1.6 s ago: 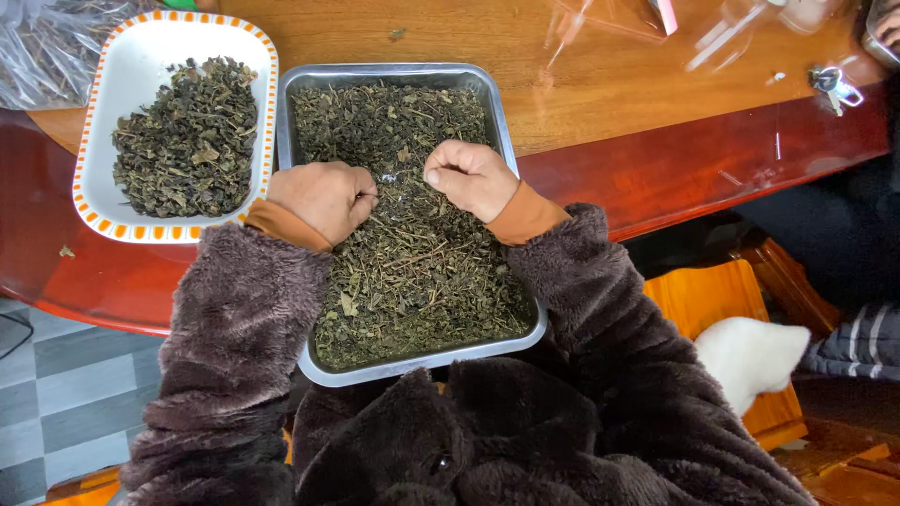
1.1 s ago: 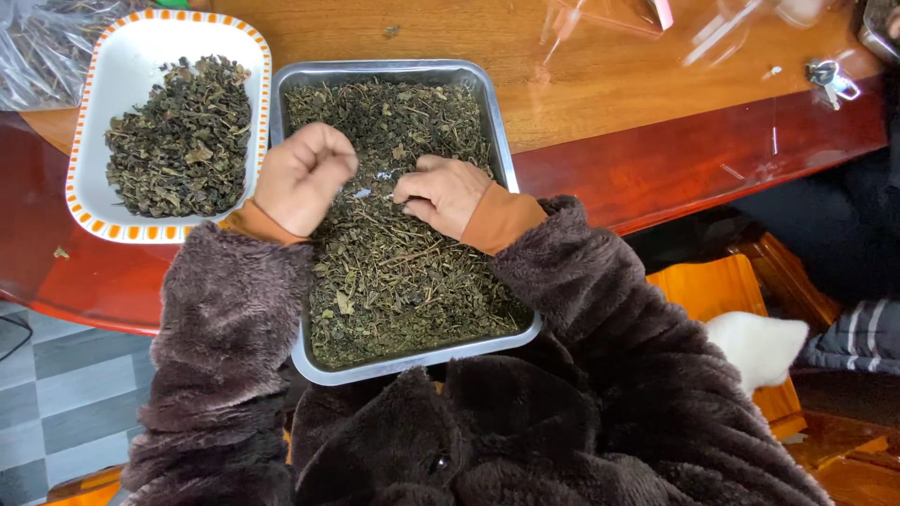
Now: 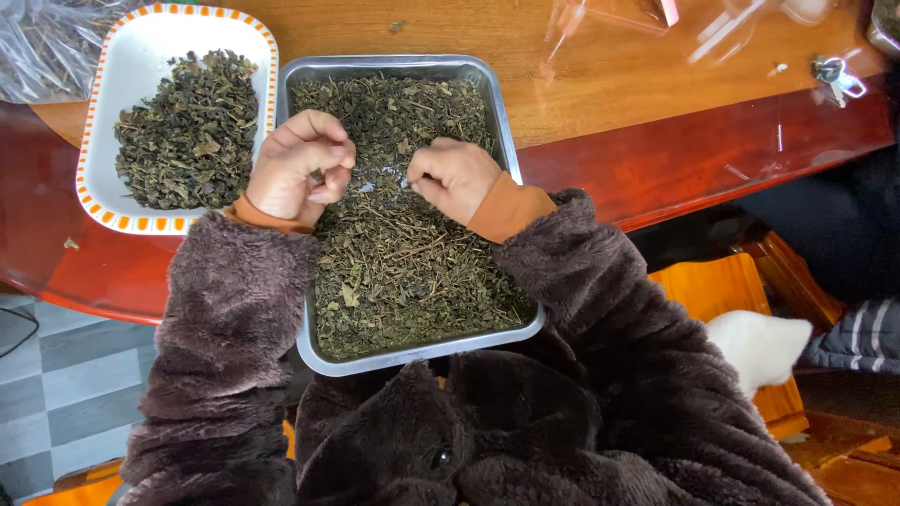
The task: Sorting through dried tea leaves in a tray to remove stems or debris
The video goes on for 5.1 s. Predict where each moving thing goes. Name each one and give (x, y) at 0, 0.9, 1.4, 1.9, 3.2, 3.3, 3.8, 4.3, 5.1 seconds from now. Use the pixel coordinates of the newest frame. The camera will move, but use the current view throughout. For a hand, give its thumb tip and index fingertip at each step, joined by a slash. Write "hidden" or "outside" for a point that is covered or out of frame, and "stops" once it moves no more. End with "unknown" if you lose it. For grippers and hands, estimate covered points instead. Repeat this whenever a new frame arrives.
left hand: (342, 150)/(338, 138) (389, 193)/(401, 184) (335, 139)/(335, 130) (358, 191)/(348, 184) (343, 151)/(354, 162) (332, 145)/(346, 157) (328, 165)/(338, 152) (351, 166)/(369, 161) (390, 169)/(393, 168)
right hand: (417, 180)/(417, 181) (425, 186)/(423, 178) (433, 151)/(431, 154) (439, 165)/(425, 161) (447, 156)/(445, 167) (442, 172)/(436, 184) (427, 175)/(415, 173) (421, 159)/(420, 159) (421, 180)/(415, 181)

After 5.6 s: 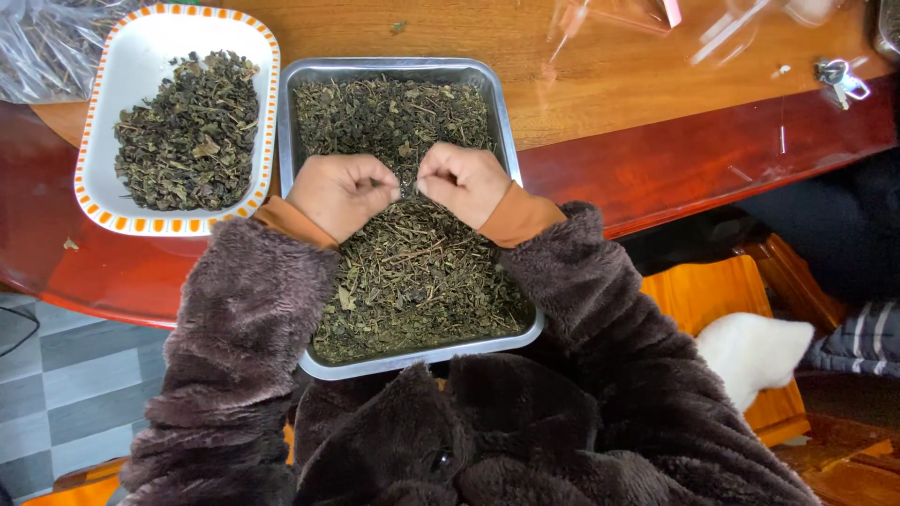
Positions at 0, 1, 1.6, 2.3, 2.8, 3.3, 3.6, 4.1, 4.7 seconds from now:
left hand: (394, 186)/(405, 183) (378, 168)/(385, 170) (385, 179)/(388, 171) (379, 167)/(380, 159) (374, 159)/(374, 151) (406, 217)/(414, 214) (406, 222)/(420, 223) (404, 227)/(411, 232) (388, 181)/(395, 188)
right hand: (421, 175)/(419, 184) (422, 181)/(421, 189) (424, 179)/(421, 180) (406, 197)/(399, 202) (419, 211)/(415, 214) (419, 187)/(420, 194) (435, 159)/(436, 172) (455, 165)/(443, 167) (441, 206)/(445, 218)

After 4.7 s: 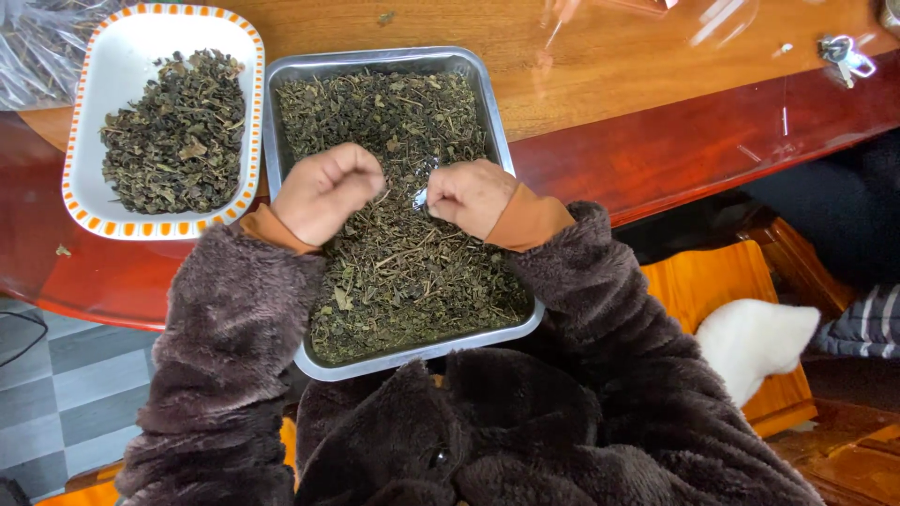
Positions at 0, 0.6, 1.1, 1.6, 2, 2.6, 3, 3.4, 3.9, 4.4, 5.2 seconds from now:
handful of dried tea leaves: hidden hidden (308, 179) (303, 163) (303, 165) (302, 167) (303, 168) (307, 167) (309, 173) (319, 171) (334, 168)
left hand: (379, 175)/(386, 182) (356, 162)/(367, 159) (324, 138)/(334, 148) (296, 130)/(313, 139) (294, 117)/(325, 139) (294, 113)/(330, 138) (303, 118)/(331, 140) (310, 120)/(333, 138) (320, 124)/(340, 142) (323, 124)/(341, 141) (325, 113)/(336, 119)
right hand: (434, 199)/(438, 211) (444, 161)/(440, 150) (427, 78)/(415, 92) (433, 130)/(418, 139) (393, 164)/(374, 161) (397, 190)/(386, 178) (408, 176)/(405, 162) (409, 166)/(409, 153) (423, 141)/(418, 146) (418, 142)/(410, 141) (430, 72)/(409, 64)

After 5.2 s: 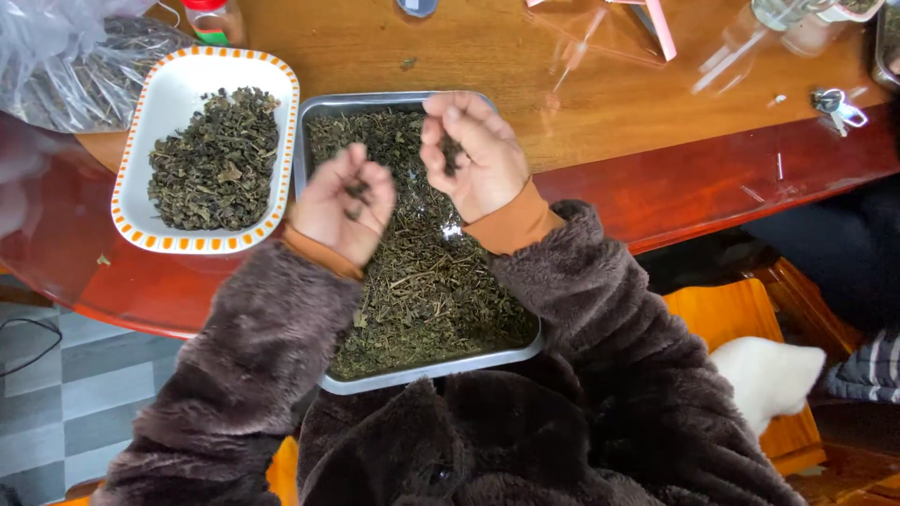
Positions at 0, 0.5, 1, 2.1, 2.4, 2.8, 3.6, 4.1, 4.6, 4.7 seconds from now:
handful of dried tea leaves: (357, 194) (372, 206) (388, 219) hidden hidden hidden hidden hidden hidden hidden
left hand: (352, 146)/(361, 152) (361, 181)/(350, 190) (366, 175)/(384, 184) (283, 186)/(253, 141) (269, 225)/(240, 193) (287, 245)/(259, 209) (275, 265)/(264, 244) (334, 222)/(326, 198) (380, 213)/(399, 211) (377, 210)/(394, 218)
right hand: (446, 117)/(428, 110) (406, 231)/(374, 197) (422, 218)/(405, 188) (492, 203)/(516, 156) (498, 198)/(516, 155) (501, 197)/(517, 156) (496, 198)/(509, 154) (474, 172)/(465, 175) (455, 166)/(456, 192) (457, 168)/(448, 179)

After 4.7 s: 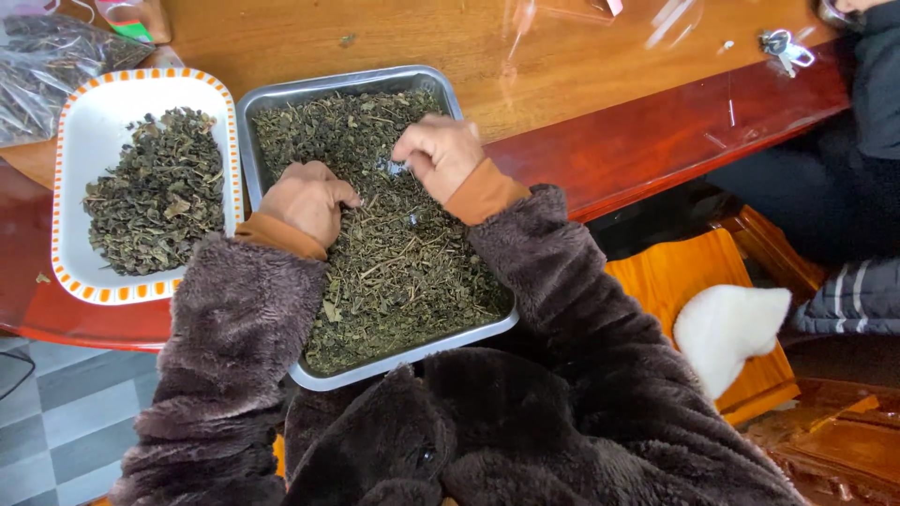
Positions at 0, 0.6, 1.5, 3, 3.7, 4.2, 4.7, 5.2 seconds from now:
left hand: (333, 201)/(352, 207) (341, 190)/(352, 190) (365, 199)/(369, 195) (358, 256)/(364, 247) (362, 251)/(365, 251) (310, 219)/(319, 217) (325, 231)/(328, 214) (328, 231)/(331, 215)
right hand: (408, 151)/(400, 164) (388, 147)/(386, 149) (415, 184)/(413, 188) (377, 233)/(370, 236) (376, 244)/(378, 242) (436, 179)/(427, 172) (424, 193)/(418, 198) (410, 197)/(413, 198)

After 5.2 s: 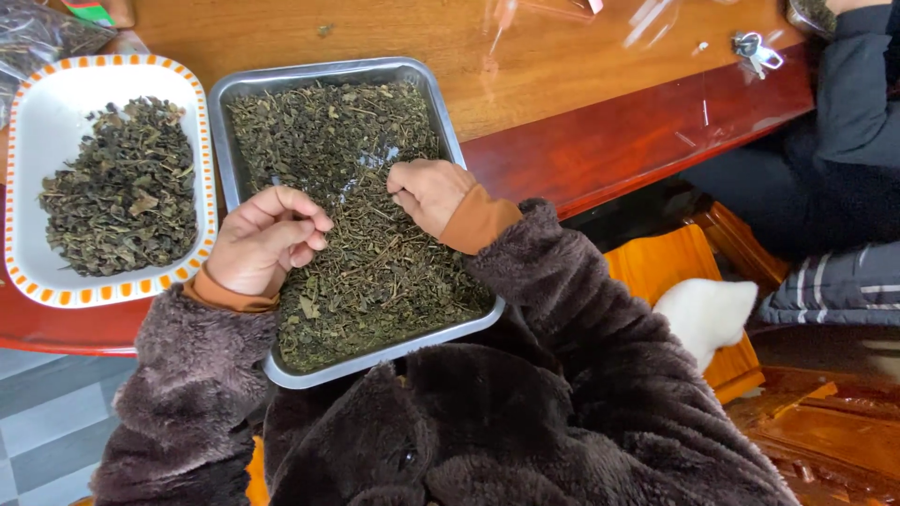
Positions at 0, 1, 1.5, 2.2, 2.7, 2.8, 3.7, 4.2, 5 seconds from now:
right hand: (394, 192)/(396, 193) (398, 165)/(398, 178) (402, 172)/(397, 169) (387, 184)/(384, 174) (406, 159)/(397, 158) (407, 160)/(398, 158) (386, 200)/(378, 198) (385, 201)/(375, 199) (399, 166)/(398, 170)

